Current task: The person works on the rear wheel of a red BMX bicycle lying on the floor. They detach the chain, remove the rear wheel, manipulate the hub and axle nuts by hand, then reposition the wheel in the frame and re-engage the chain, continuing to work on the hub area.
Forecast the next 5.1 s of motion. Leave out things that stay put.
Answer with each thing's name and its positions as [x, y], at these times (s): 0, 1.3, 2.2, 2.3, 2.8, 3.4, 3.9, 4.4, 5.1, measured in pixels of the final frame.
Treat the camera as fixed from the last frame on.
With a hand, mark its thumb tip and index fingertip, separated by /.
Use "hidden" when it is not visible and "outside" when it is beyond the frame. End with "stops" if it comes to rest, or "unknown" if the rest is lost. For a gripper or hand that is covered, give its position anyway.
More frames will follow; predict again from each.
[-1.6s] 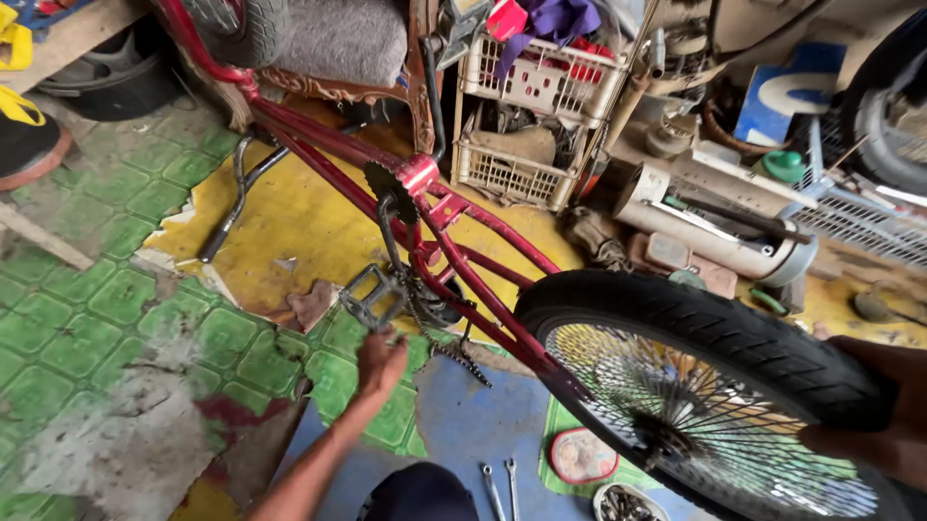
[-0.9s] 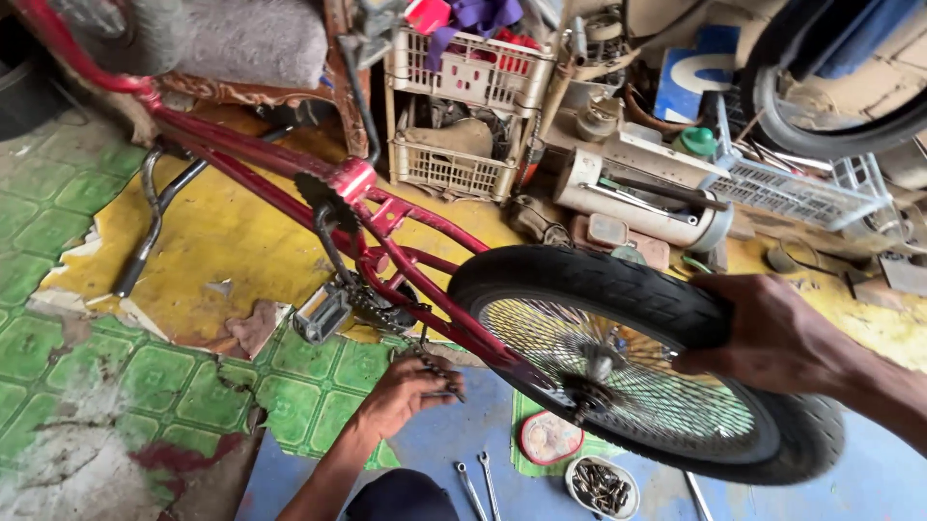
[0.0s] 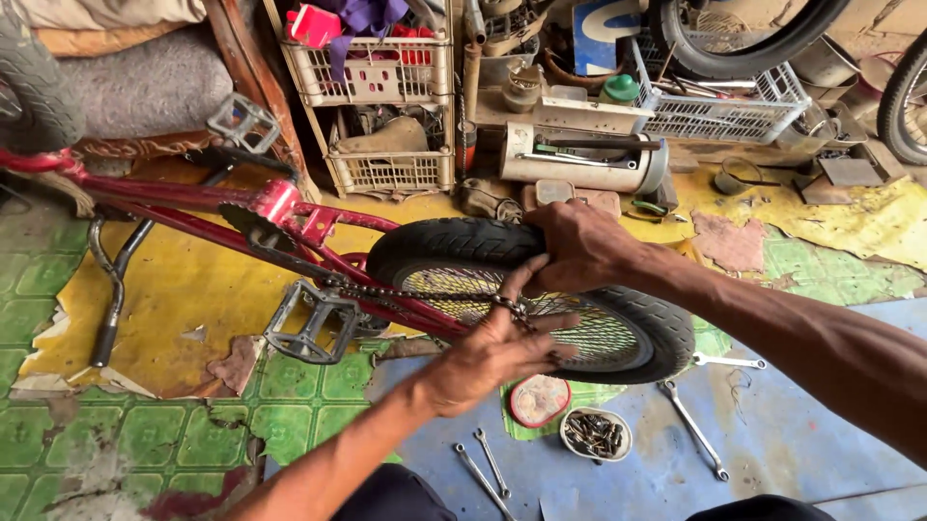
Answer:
spoked bicycle wheel with black tire and sprocket: [521, 304] [528, 304] [505, 296] [500, 295] [509, 284] [517, 284] [514, 274] [532, 279] [535, 278]
bicycle chain: [435, 297] [437, 295] [415, 274] [401, 267] [404, 256] [397, 260] [436, 262] stops
left hand: [550, 335]/[542, 256] [501, 304]/[510, 292] [486, 304]/[463, 267] [456, 298]/[436, 257] [445, 273]/[434, 237] [428, 271]/[434, 253] [492, 294]/[501, 219] [496, 283]/[496, 213] [519, 321]/[517, 225]
right hand: [534, 286]/[535, 246] [508, 298]/[518, 252] [499, 318]/[479, 243] [483, 312]/[463, 240] [522, 286]/[524, 200] [514, 317]/[515, 227] [523, 281]/[525, 231] [500, 377]/[500, 358] [494, 372]/[487, 371]

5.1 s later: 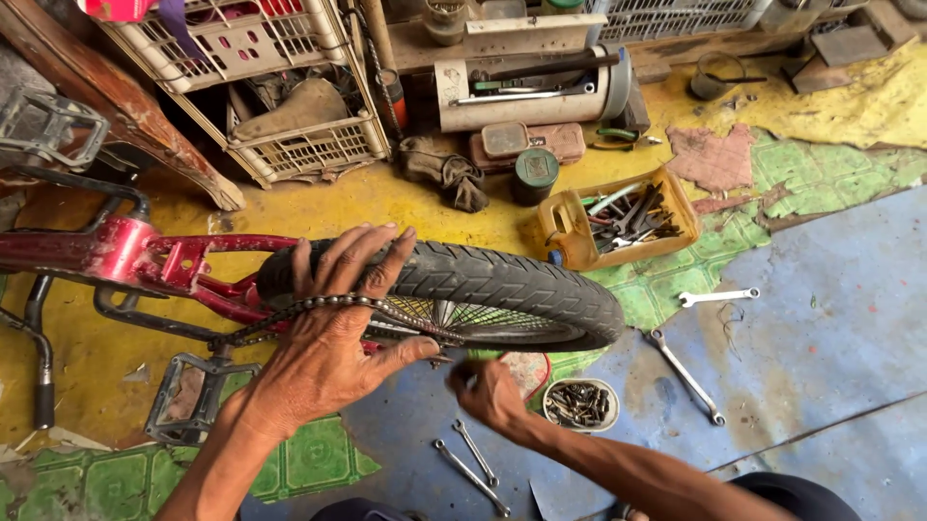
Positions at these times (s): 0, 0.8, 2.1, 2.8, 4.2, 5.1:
spoked bicycle wheel with black tire and sprocket: [446, 301] [428, 312] [464, 304] [456, 321] [446, 311] [475, 319]
bicycle chain: [330, 302] [328, 318] [371, 323] [361, 325] [346, 324] [341, 346]
left hand: [437, 357]/[409, 238] [400, 323]/[364, 307] [417, 338]/[425, 337] [402, 345]/[414, 343] [377, 336]/[388, 343] [473, 356]/[484, 350]
right hand: [454, 372]/[448, 371] [518, 336]/[528, 285] [507, 316]/[524, 230] [499, 324]/[518, 241] [490, 313]/[507, 231] [516, 332]/[534, 262]

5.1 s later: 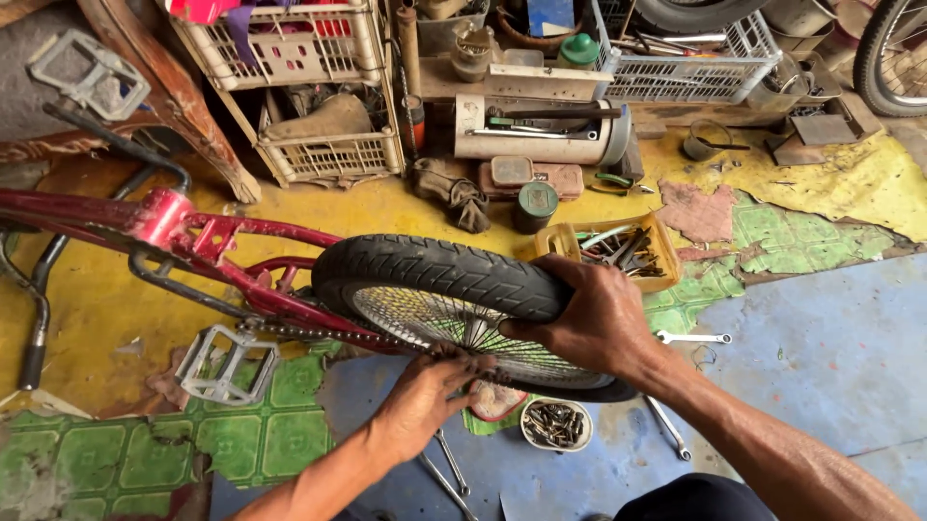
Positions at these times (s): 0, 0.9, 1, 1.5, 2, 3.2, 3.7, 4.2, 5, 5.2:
spoked bicycle wheel with black tire and sprocket: [472, 316] [485, 314] [492, 315] [575, 332] [724, 388] [601, 373] stops
bicycle chain: [340, 336] [358, 369] [358, 368] [358, 329] stops
left hand: [464, 355]/[475, 351] [387, 401]/[391, 405] [388, 395]/[391, 403] [407, 381]/[392, 370] [531, 477]/[523, 455] [582, 368]/[591, 369] [579, 363]/[587, 363] [580, 358]/[588, 357] [586, 354]/[593, 352] [589, 355]/[596, 352]
right hand: [508, 329]/[530, 272] [529, 329]/[544, 267] [540, 331]/[555, 264] [620, 351]/[631, 271] [775, 397]/[814, 359] [665, 403]/[664, 389] [667, 400]/[668, 387] [669, 406]/[666, 391] stops

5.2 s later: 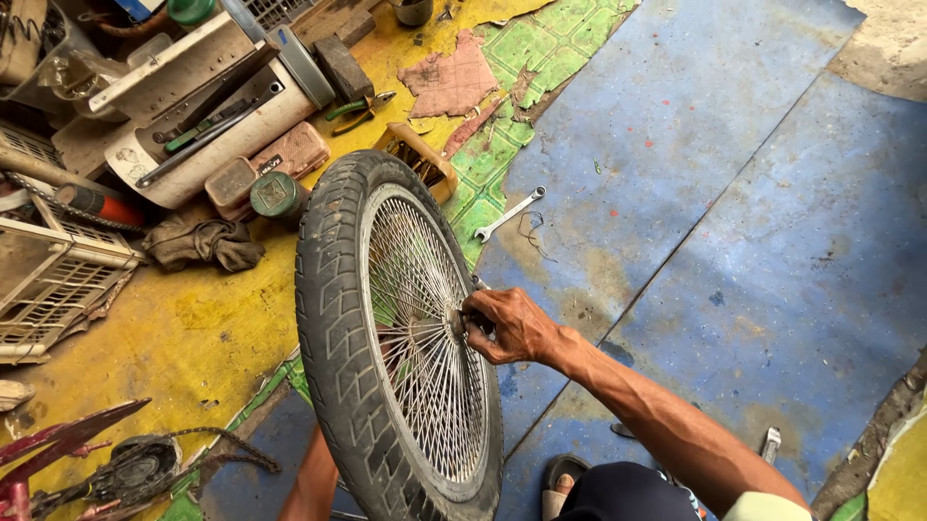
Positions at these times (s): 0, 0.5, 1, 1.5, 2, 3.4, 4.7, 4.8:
spoked bicycle wheel with black tire and sprocket: [403, 337] [408, 337] [417, 339] [434, 334] [483, 326] [550, 307] [451, 327] [449, 326]
left hand: [381, 331]/[397, 317] [390, 349]/[406, 334] [395, 351]/[409, 335] [401, 342]/[417, 326] [427, 329]/[435, 331] [470, 321]/[459, 321] [407, 329]/[416, 327] [408, 330]/[416, 321]
right hand: [473, 325]/[471, 318] [475, 321]/[472, 313] [474, 308]/[473, 335] [488, 324]/[482, 310] [521, 317]/[512, 309] [560, 306]/[567, 309] [500, 312]/[496, 308] [498, 312]/[496, 309]

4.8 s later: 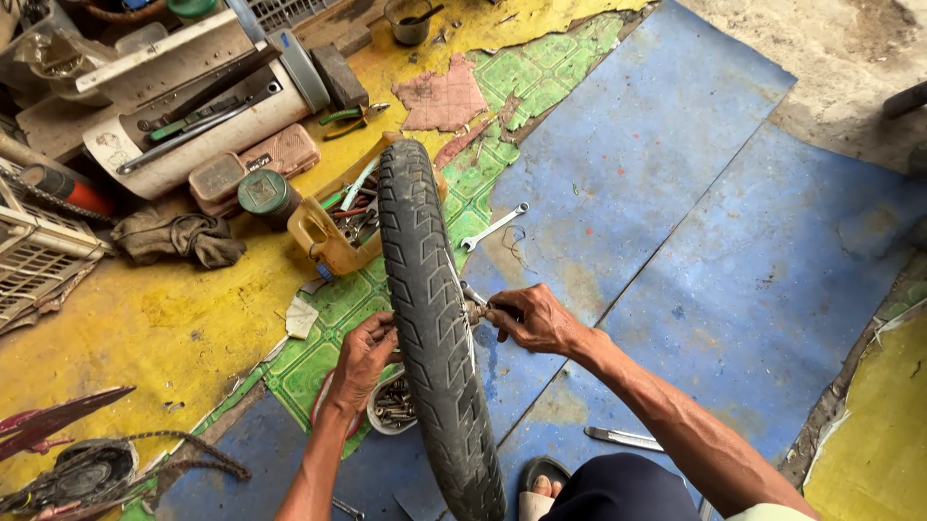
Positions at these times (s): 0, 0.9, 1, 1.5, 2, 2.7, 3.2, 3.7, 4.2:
spoked bicycle wheel with black tire and sprocket: [439, 327] [438, 329] [442, 328] [447, 328] [519, 308] [519, 306] [509, 306] stops
left hand: [397, 331]/[405, 323] [404, 333]/[415, 327] [404, 334]/[410, 327] [407, 330]/[416, 323] [430, 319]/[434, 325] [429, 306]/[429, 325] [437, 325]/[432, 309] stops
right hand: [488, 314]/[485, 312] [493, 304]/[500, 325] [492, 312]/[491, 308] [488, 317]/[483, 307] [537, 308]/[535, 304] [527, 304]/[525, 298] [521, 298]/[517, 292] [516, 292]/[511, 286] [518, 291]/[511, 283]

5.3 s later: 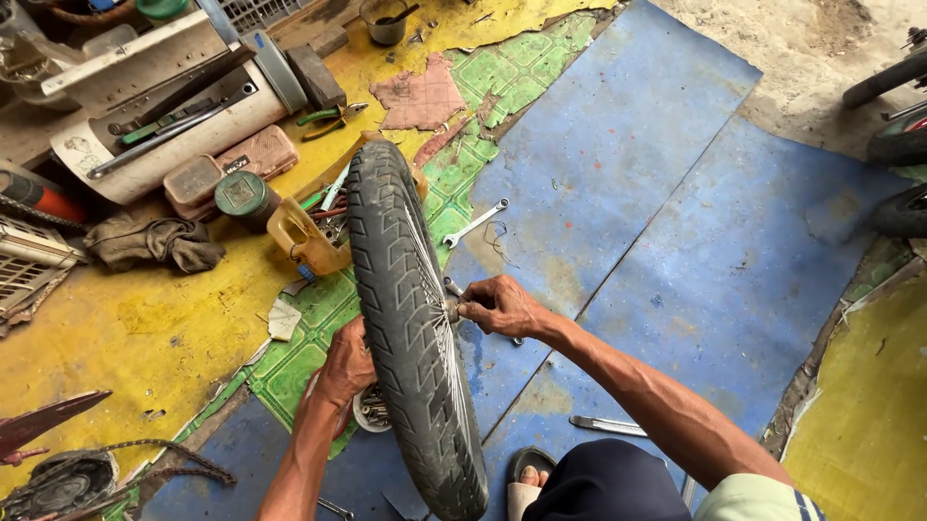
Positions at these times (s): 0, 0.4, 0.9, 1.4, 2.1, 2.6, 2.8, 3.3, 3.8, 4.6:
spoked bicycle wheel with black tire and sprocket: [414, 327] [409, 331] [420, 326] [412, 327] [404, 332] [416, 323] [420, 324] [410, 328] [448, 313] [495, 279]
left hand: [402, 346]/[400, 312] [386, 351]/[386, 308] [394, 330]/[404, 309] [357, 310]/[392, 299] [382, 347]/[390, 324] [387, 336]/[390, 327] [382, 331]/[390, 324] [393, 359]/[392, 336] [397, 324]/[400, 318] [457, 319]/[444, 316]
right hand: [461, 308]/[465, 312] [457, 309]/[466, 324] [465, 308]/[469, 309] [465, 315]/[464, 304] [458, 316]/[456, 315] [468, 320]/[463, 301] [467, 306]/[464, 300] [461, 313]/[460, 310] [482, 273]/[465, 256] [521, 299]/[528, 201]

